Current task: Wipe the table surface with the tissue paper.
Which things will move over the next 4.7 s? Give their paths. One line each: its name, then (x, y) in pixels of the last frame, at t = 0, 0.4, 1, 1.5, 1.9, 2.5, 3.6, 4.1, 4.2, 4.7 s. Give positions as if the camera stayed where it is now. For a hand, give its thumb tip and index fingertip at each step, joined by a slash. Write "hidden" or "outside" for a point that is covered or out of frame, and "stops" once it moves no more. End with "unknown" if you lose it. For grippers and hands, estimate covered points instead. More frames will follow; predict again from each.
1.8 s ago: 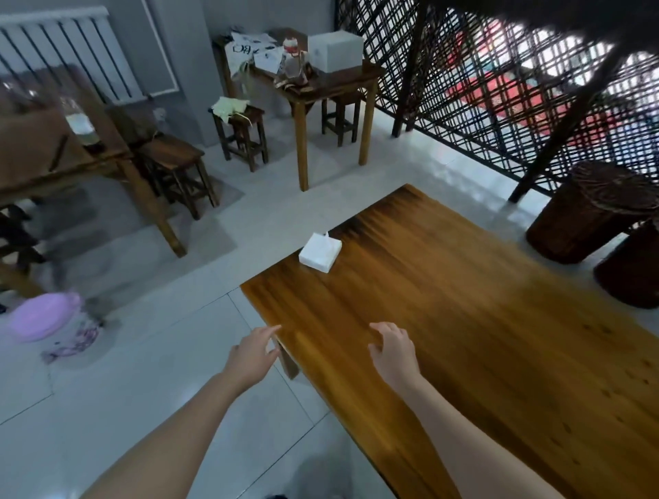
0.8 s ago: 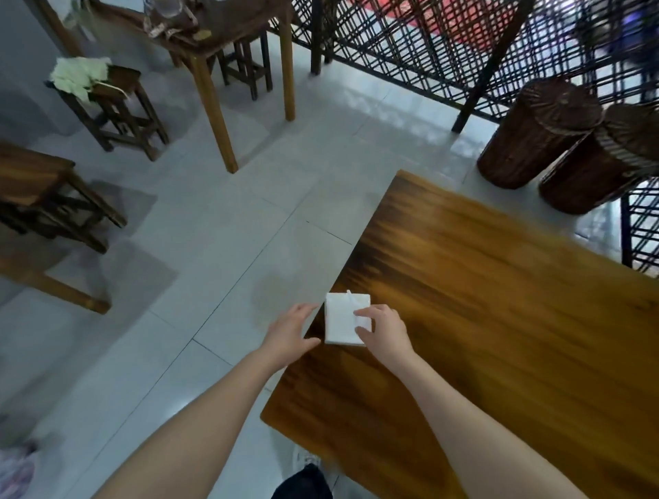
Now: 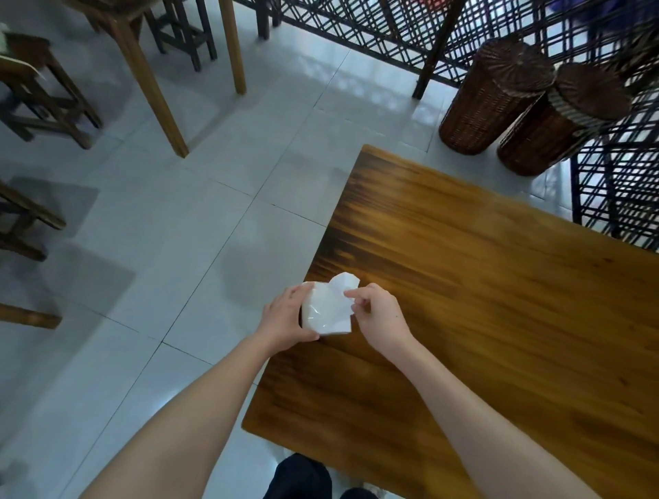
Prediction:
white tissue sheet: (339, 291) (369, 300) (449, 361) (534, 435) (583, 484) (585, 495) (564, 475) (540, 462) (516, 450) (565, 439)
left hand: (323, 334)/(312, 284) (326, 336)/(313, 285) (367, 365)/(361, 301) (446, 416)/(449, 349) (502, 452)/(512, 385) (519, 472)/(524, 403) (471, 446)/(475, 386) (476, 428)/(482, 373) (476, 427)/(482, 372) (477, 416)/(477, 362)
right hand: (354, 303)/(345, 290) (397, 298)/(388, 281) (486, 364)/(477, 346) (580, 453)/(575, 430) outside/(634, 483) outside/(603, 479) (555, 492)/(557, 476) (545, 480)/(531, 475) (519, 463)/(507, 443) (570, 452)/(561, 447)

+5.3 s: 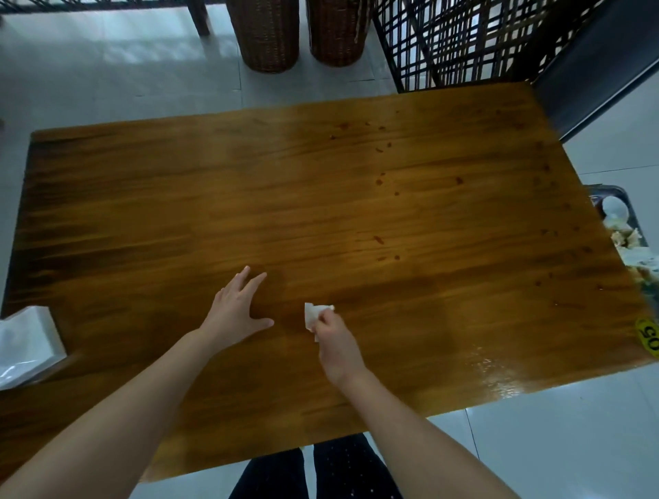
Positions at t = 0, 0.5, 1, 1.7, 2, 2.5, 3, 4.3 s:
white tissue sheet: (316, 315) (412, 253) (386, 233) (382, 214) (391, 204) (413, 183) (395, 165) (368, 137)
left hand: (274, 320)/(263, 269) (276, 304)/(260, 257) (276, 286)/(256, 240) (279, 259)/(258, 212) (277, 243)/(258, 197) (273, 232)/(260, 183) (269, 219)/(266, 170) (299, 219)/(302, 171)
right hand: (320, 335)/(311, 318) (415, 260)/(410, 257) (390, 236)/(385, 235) (385, 218)/(380, 218) (394, 205)/(388, 204) (415, 187)/(413, 184) (397, 169)/(395, 168) (370, 144)/(366, 141)

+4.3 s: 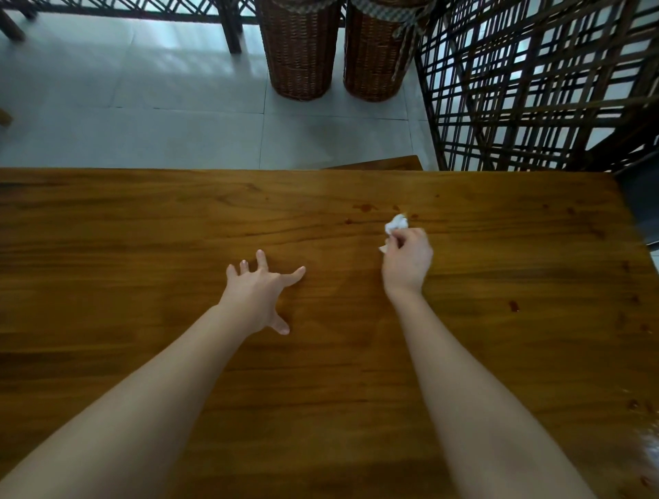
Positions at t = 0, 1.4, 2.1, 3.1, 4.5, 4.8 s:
white tissue sheet: (395, 227) (406, 190) (345, 195) (265, 208) (296, 217) (296, 216)
left hand: (287, 330)/(301, 261) (285, 330)/(301, 261) (286, 329)/(301, 261) (285, 327)/(301, 261) (285, 328)/(301, 262) (259, 326)/(268, 249)
right hand: (396, 238)/(392, 231) (409, 197)/(405, 189) (346, 201)/(342, 192) (266, 213)/(262, 201) (296, 215)/(293, 214) (296, 216)/(293, 214)

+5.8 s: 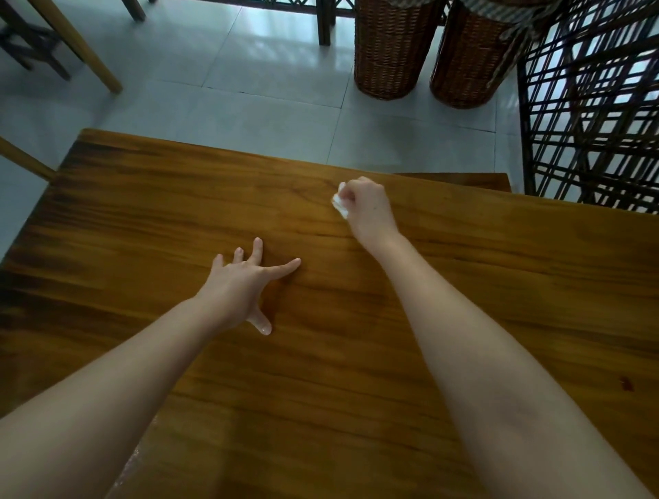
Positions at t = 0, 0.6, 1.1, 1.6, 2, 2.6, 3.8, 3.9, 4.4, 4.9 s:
white tissue sheet: (340, 202) (334, 212) (379, 253) (420, 376) (436, 442) outside outside outside outside outside
left hand: (268, 330)/(297, 252) (268, 330)/(296, 252) (268, 329)/(297, 253) (270, 328)/(302, 261) (290, 386)/(314, 327) outside/(381, 453) outside outside outside outside
right hand: (345, 197)/(339, 200) (335, 212)/(338, 201) (386, 249)/(387, 250) (430, 373)/(429, 370) (456, 445)/(451, 438) outside outside outside outside outside

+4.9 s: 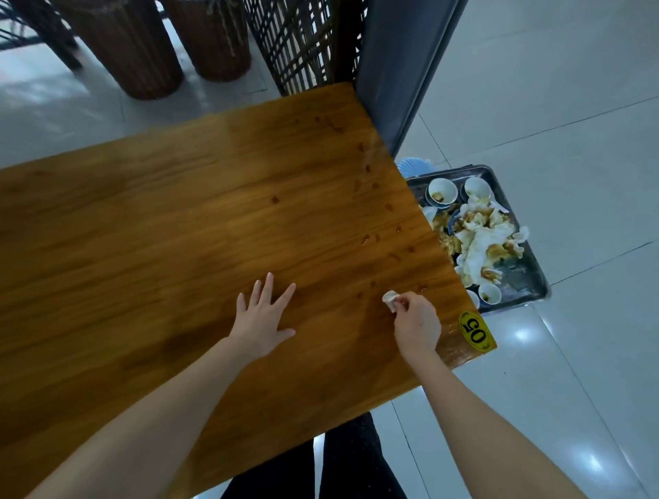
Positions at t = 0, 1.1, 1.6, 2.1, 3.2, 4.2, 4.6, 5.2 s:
white tissue sheet: (390, 300) (356, 301) (368, 313) (434, 273) (367, 278) (377, 224) (373, 243) (351, 257)
left hand: (294, 328)/(292, 279) (314, 304)/(302, 258) (315, 314)/(302, 267) (334, 311)/(324, 261) (304, 283)/(289, 238) (299, 286)/(291, 234) stops
right hand: (400, 301)/(398, 301) (364, 296)/(359, 297) (377, 313)/(372, 313) (443, 275)/(440, 274) (375, 279)/(372, 278) (383, 227)/(379, 229) (381, 244)/(380, 246) (356, 260)/(351, 259)

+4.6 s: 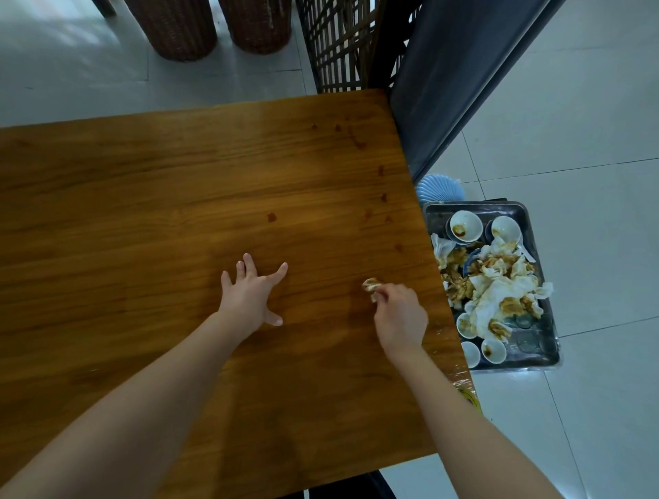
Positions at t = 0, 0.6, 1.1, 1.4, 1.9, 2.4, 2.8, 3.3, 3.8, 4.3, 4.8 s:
white tissue sheet: (372, 287) (343, 300) (406, 244) (371, 265) (391, 214) (359, 208) (363, 233) (358, 203) (334, 240) (276, 221) (287, 234)
left hand: (280, 320)/(283, 258) (279, 319)/(281, 258) (277, 318)/(281, 257) (279, 318)/(282, 258) (277, 318)/(281, 258) (277, 319)/(281, 258) (277, 319)/(282, 258) (278, 320)/(282, 257) (244, 316)/(229, 250) (228, 294)/(220, 230) (227, 293)/(219, 229)
right hand: (380, 292)/(379, 292) (348, 305)/(343, 301) (411, 247)/(408, 248) (375, 270)/(374, 271) (394, 216)/(392, 216) (364, 209)/(361, 209) (369, 238)/(366, 238) (362, 206)/(359, 205) (339, 242)/(338, 243) (280, 217)/(279, 219) (291, 239)/(291, 241)

